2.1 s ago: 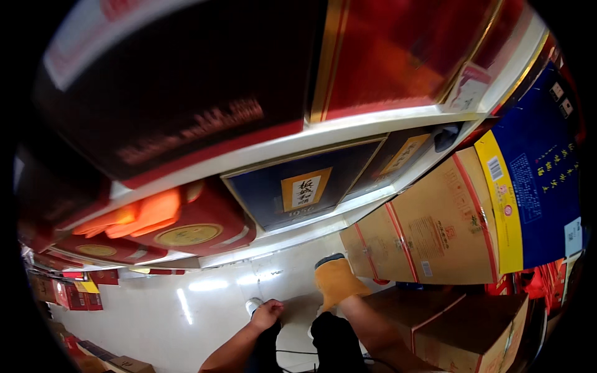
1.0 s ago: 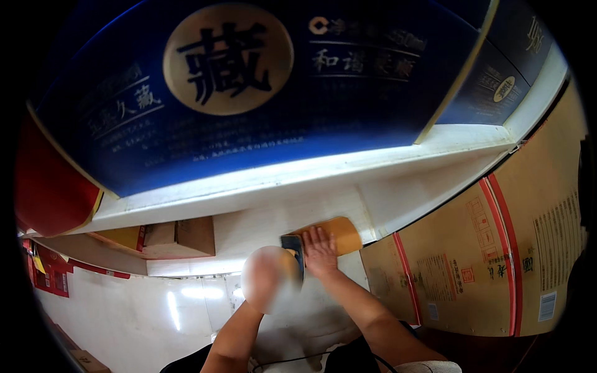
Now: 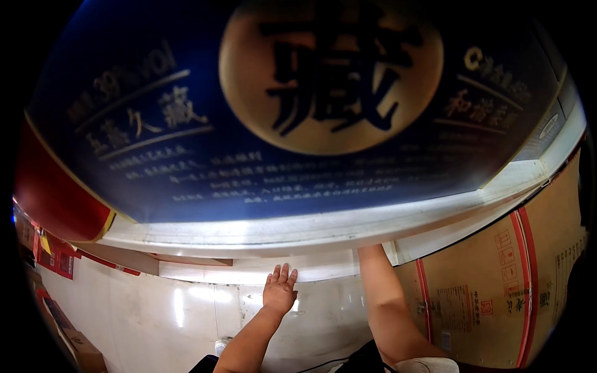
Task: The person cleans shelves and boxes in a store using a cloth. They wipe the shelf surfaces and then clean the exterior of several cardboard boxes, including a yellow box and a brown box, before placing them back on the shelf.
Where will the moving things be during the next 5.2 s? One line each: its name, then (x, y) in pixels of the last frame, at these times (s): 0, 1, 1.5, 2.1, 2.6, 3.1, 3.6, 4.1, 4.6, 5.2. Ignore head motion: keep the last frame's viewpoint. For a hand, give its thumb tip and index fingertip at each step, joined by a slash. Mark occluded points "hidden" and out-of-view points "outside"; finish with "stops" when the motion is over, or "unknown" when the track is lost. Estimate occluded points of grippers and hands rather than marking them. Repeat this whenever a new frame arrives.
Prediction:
orange and grey cleaning cloth: hidden (321, 256) (312, 226) (369, 235) (274, 267) (370, 234) (253, 267) (259, 229) (358, 212) (321, 230)
left hand: (294, 292)/(293, 272) (291, 291)/(291, 272) (292, 290)/(294, 271) (286, 299)/(280, 281) (270, 297)/(259, 279) (288, 304)/(281, 284) (254, 300)/(240, 282) (254, 295)/(242, 277) (252, 296)/(242, 277) (252, 292)/(245, 273)
right hand: (356, 212)/(363, 199) (328, 223)/(331, 213) (302, 231)/(308, 218) (353, 245)/(365, 229) (273, 286)/(272, 271) (357, 241)/(372, 232) (252, 283)/(250, 270) (253, 226)/(250, 212) (354, 215)/(355, 208) (313, 237)/(321, 224)

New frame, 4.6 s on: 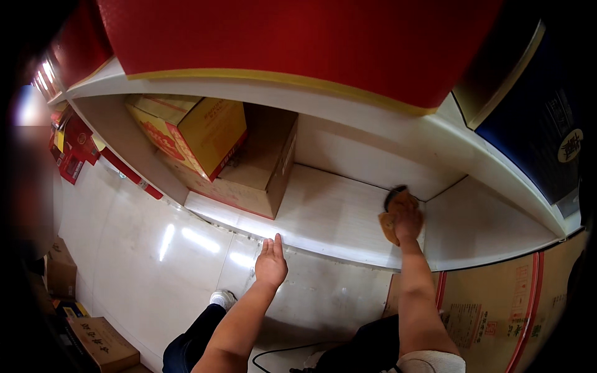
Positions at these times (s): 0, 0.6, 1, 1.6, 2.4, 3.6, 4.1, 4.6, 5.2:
orange and grey cleaning cloth: (399, 213) (364, 215) (314, 250) (255, 129) (239, 133) (348, 345) (335, 283) (313, 272) (347, 235)
yellow box with red handle: (191, 133) (191, 133) (191, 133) (191, 133) (169, 131) (315, 263) (329, 225) stops
left hand: (276, 257)/(273, 235) (278, 253)/(278, 232) (262, 245)/(264, 234) (202, 167)/(196, 165) (189, 158)/(211, 159) (291, 268)/(304, 258) (299, 232)/(312, 234) (293, 223)/(304, 230) (310, 229)/(294, 209)
right hand: (395, 214)/(397, 207) (355, 220)/(366, 210) (321, 253)/(321, 241) (247, 80)/(265, 64) (201, 86)/(213, 68) (341, 310)/(346, 287) (338, 245)/(345, 236) (319, 237)/(324, 229) (350, 248)/(362, 228)

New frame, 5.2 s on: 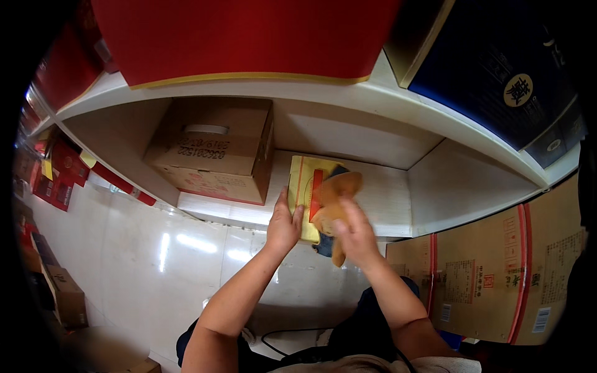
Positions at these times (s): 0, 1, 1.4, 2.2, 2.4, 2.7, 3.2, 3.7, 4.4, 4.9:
orange and grey cleaning cloth: (334, 207) (326, 230) (328, 205) (303, 188) (304, 176) (326, 187) (326, 166) (319, 237) (261, 245) (283, 218)
yellow box with red handle: (315, 196) (316, 195) (314, 198) (316, 207) (315, 208) (314, 201) (316, 201) (317, 197) (316, 204) (317, 195)
left hand: (299, 207)/(282, 191) (296, 206)/(281, 191) (298, 207)/(283, 192) (297, 206)/(281, 191) (297, 205)/(282, 191) (296, 204)/(284, 186) (294, 204)/(288, 186) (295, 204)/(290, 187) (248, 235)/(253, 225) (310, 243)/(308, 229)
right hand: (339, 219)/(347, 198) (329, 233)/(328, 215) (332, 171)/(330, 158) (284, 177)/(276, 169) (298, 160)/(295, 153) (330, 196)/(330, 186) (333, 154)/(335, 149) (330, 250)/(327, 237) (332, 194)/(333, 177) (322, 186)/(326, 168)

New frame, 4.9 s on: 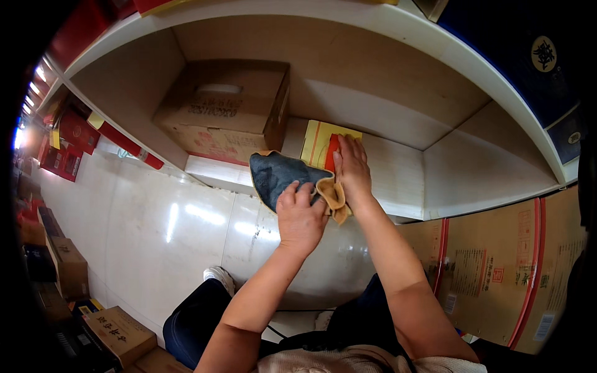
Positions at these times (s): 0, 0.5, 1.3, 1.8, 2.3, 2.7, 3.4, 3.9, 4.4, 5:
orange and grey cleaning cloth: (294, 183) (289, 176) (314, 134) (308, 152) (327, 126) (313, 148) (311, 161) (306, 147) (304, 191) (278, 173)
left hand: (320, 212)/(320, 197) (315, 196)/(308, 178) (325, 152)/(326, 143) (307, 162)/(302, 153) (338, 123)/(328, 118) (319, 171)/(314, 166) (332, 173)/(333, 154) (343, 144)/(342, 133) (321, 201)/(318, 192) (270, 180)/(272, 170)
right hand: (337, 154)/(343, 136) (339, 156)/(343, 137) (338, 159)/(345, 134) (340, 161)/(343, 137) (342, 162)/(344, 135) (336, 162)/(346, 136) (340, 157)/(356, 134) (338, 161)/(361, 134) (347, 158)/(358, 133) (314, 184)/(321, 165)

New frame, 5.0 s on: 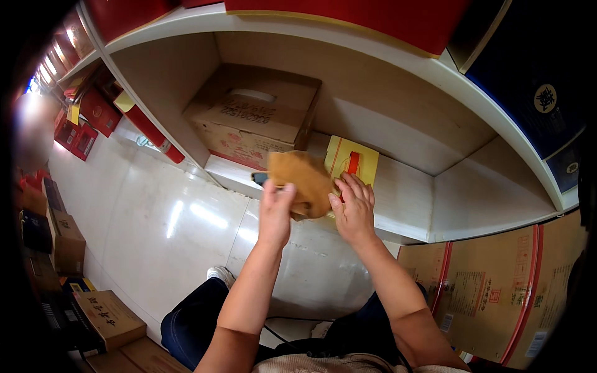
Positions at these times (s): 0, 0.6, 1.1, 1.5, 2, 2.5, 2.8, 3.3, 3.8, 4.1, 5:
orange and grey cleaning cloth: (299, 183) (315, 188) (329, 150) (328, 180) (323, 171) (320, 212) (322, 210) (319, 196) (338, 155) (329, 189) (338, 182)
yellow box with red handle: (351, 173) (348, 174) (347, 181) (350, 176) (343, 177) (345, 177) (343, 178) (344, 178) (346, 189) (366, 194) (367, 187)
left hand: (292, 188)/(294, 180) (310, 187)/(313, 190) (341, 147)/(331, 144) (333, 190)/(334, 195) (327, 161)/(332, 159) (321, 209)/(329, 210) (331, 218)/(333, 207) (324, 208)/(328, 201) (344, 150)/(337, 146) (341, 189)/(334, 179) (342, 164)/(353, 166)
right hand: (332, 196)/(339, 180) (327, 196)/(344, 174) (346, 203)/(352, 183) (346, 201)/(353, 179) (348, 203)/(353, 181) (350, 198)/(353, 178) (351, 198)/(354, 179) (352, 199)/(354, 178) (367, 210)/(363, 193) (389, 207)/(381, 189) (373, 197)/(382, 176)

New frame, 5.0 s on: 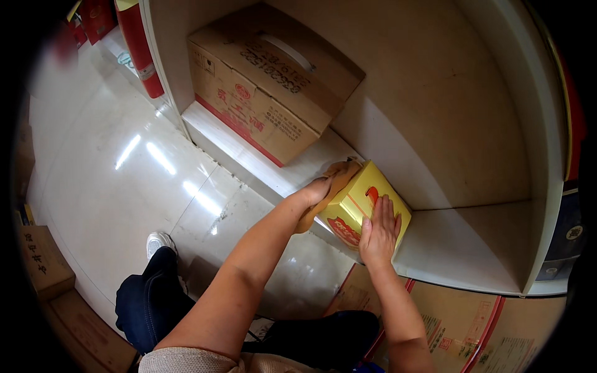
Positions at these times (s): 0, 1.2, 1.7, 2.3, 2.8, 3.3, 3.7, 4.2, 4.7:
orange and grey cleaning cloth: (331, 186) (338, 177) (313, 198) (331, 200) (293, 213) (275, 220) (320, 236) (318, 184) (310, 225)
yellow box with red handle: (366, 207) (362, 206) (368, 210) (377, 215) (377, 215) (363, 208) (362, 219) (362, 216) (366, 215)
left hand: (347, 171)/(352, 175) (348, 171)/(350, 165) (313, 164)/(319, 168) (309, 162)/(342, 167) (302, 219)/(314, 210) (271, 207)/(290, 199) (333, 232)/(341, 217) (337, 182)/(323, 173) (335, 235)/(335, 217)

